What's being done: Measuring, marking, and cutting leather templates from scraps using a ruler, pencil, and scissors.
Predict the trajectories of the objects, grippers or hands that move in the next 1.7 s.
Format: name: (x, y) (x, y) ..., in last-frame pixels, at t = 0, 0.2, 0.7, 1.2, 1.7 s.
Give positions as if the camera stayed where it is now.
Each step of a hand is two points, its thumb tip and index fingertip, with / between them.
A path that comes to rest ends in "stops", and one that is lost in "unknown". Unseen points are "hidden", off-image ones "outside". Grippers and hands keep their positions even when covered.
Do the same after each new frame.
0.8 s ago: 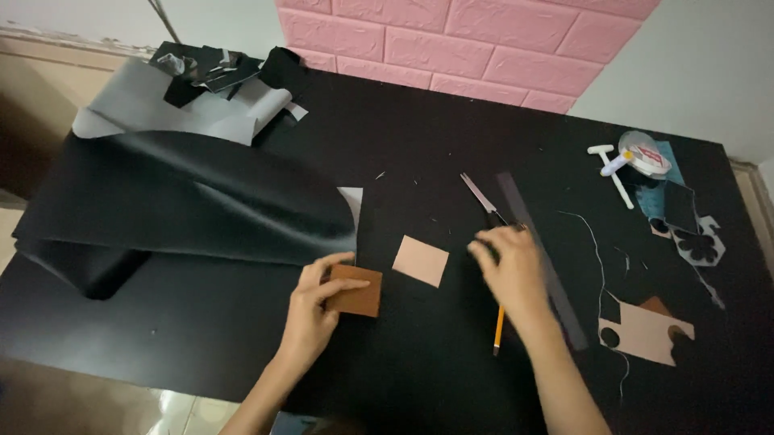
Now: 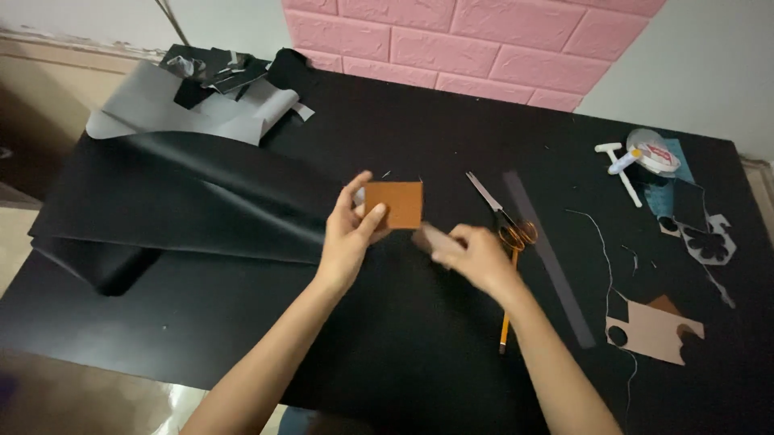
brown leather square: (394, 205) (422, 198) (443, 234) (465, 228) (474, 230)
beige leather square: (437, 243) (468, 215) (440, 220) (446, 220) (430, 228)
left hand: (381, 209)/(369, 175) (409, 200)/(406, 195) (439, 232)/(431, 223) (423, 212)/(406, 188) (415, 215)/(430, 224)
right hand: (437, 264)/(445, 251) (483, 222)/(476, 214) (461, 223)/(458, 218) (483, 222)/(473, 228) (492, 226)/(490, 220)

